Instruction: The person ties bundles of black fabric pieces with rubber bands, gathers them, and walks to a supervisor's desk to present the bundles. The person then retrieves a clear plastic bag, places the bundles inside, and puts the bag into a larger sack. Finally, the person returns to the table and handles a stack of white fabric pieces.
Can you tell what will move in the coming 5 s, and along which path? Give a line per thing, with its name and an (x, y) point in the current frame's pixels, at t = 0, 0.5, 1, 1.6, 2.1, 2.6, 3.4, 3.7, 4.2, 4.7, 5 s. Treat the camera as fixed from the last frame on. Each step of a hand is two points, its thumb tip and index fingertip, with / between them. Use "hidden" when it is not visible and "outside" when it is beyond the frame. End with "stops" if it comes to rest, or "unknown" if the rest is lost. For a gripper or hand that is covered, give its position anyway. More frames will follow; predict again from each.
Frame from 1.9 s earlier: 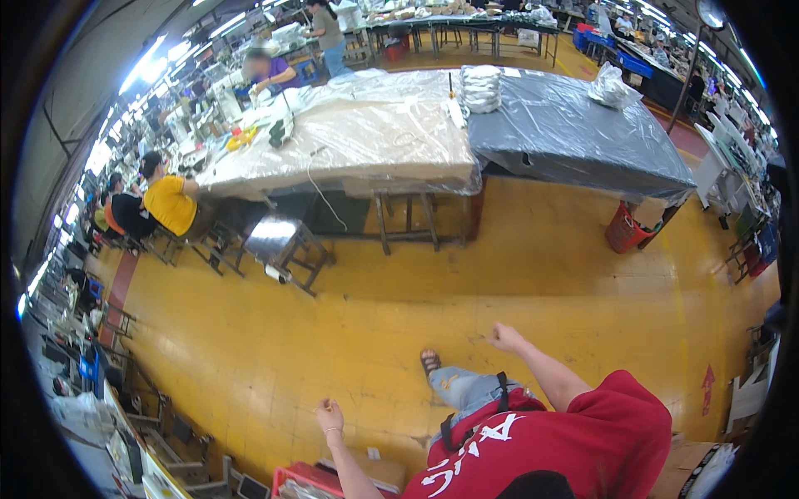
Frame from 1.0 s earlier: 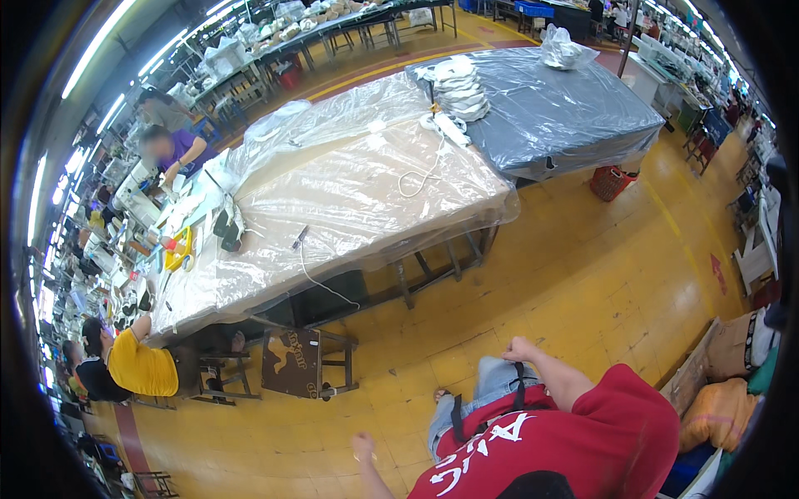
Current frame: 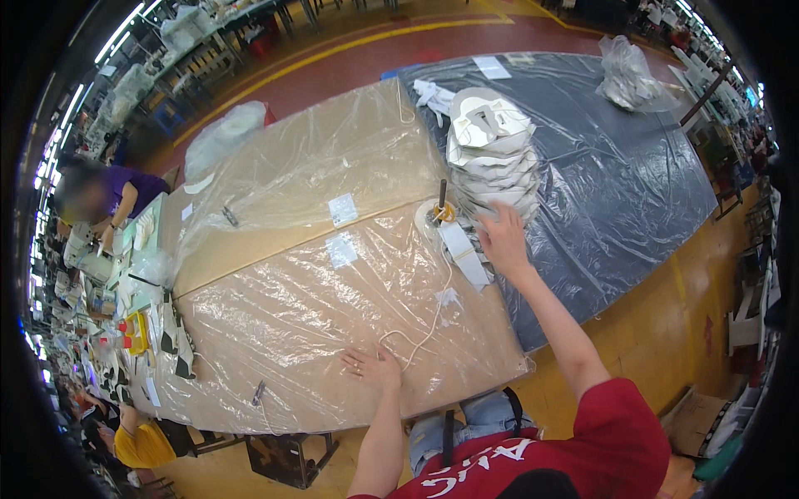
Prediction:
clear plastic bag of white fabric pieces: (630, 77) (630, 77) (630, 77) (630, 77) (630, 77) (630, 77) (621, 89) (617, 88) (630, 84) (641, 145) (629, 219)
left hand: (376, 345)/(346, 350) (378, 351)/(347, 355) (375, 352)/(345, 354) (373, 353)/(343, 356) (368, 342)/(339, 345) (388, 348)/(372, 342) (575, 251)/(552, 243) unknown
right hand: (483, 233)/(480, 220) (453, 186)/(451, 181) (519, 140)/(523, 133) (456, 177)/(458, 176) (563, 307)/(565, 312) (625, 268)/(628, 261) (621, 64)/(629, 56) (616, 52)/(632, 52) (641, 55)/(639, 56) (658, 64)/(653, 65) (663, 146)/(680, 149)

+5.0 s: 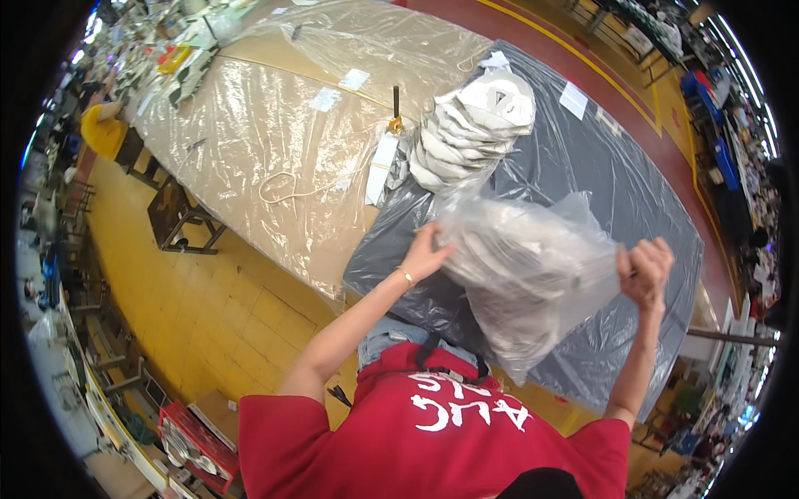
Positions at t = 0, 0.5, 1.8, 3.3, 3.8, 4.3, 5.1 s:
clear plastic bag of white fabric pieces: (524, 274) (506, 269) (517, 274) (513, 219) (528, 245) (510, 257) (510, 257)
left hand: (453, 242)/(445, 227) (380, 261)/(391, 243) (493, 282)/(510, 255) (444, 127)/(447, 122) (489, 266)/(502, 248) (474, 275)/(491, 254) (476, 275)/(492, 254)
right hand: (625, 248)/(641, 271) (451, 304)/(463, 264) (605, 272)/(605, 238) (529, 112)/(537, 116) (570, 211)/(564, 180) (534, 174)/(539, 170) (508, 127)/(527, 131)

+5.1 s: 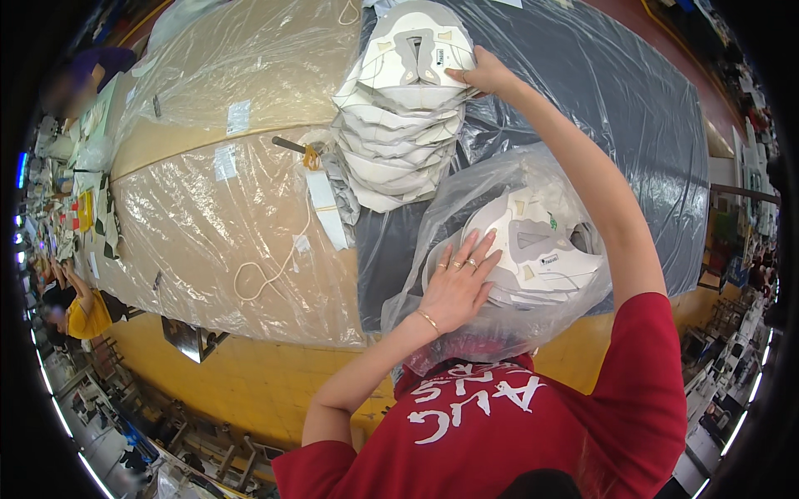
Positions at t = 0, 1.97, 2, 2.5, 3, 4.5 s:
stack of white fabric shoe uppers: (412, 65) (408, 69) (412, 68) (444, 98) (421, 114) (327, 137)
left hand: (488, 285)/(497, 253) (345, 73)/(341, 85) (349, 68)/(349, 82) (437, 119)/(407, 91) (381, 120)/(367, 125) (330, 145)/(345, 137)
right hand: (442, 72)/(466, 58) (452, 57)/(463, 72) (452, 57)/(464, 73) (472, 101)/(466, 102) (456, 127)/(449, 142) (369, 196)/(360, 127)

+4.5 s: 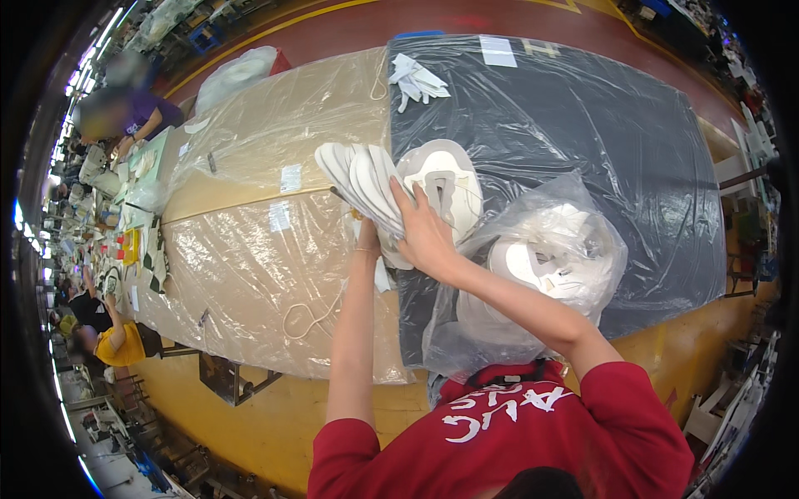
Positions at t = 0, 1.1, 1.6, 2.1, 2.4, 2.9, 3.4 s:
stack of white fabric shoe uppers: (372, 190) (404, 193) (410, 193) (404, 192) (406, 195) (368, 295) (403, 335)
left hand: (372, 201)/(384, 195) (384, 220)/(391, 207) (385, 224)/(393, 212) (383, 226)/(387, 215) (379, 218)/(384, 206) (350, 249)/(345, 228) (353, 344)/(359, 316)
right hand: (407, 235)/(398, 179) (429, 226)/(440, 186) (436, 226)/(455, 187) (440, 222)/(481, 179) (442, 243)/(445, 207) (435, 320)/(408, 264) (476, 336)/(456, 298)

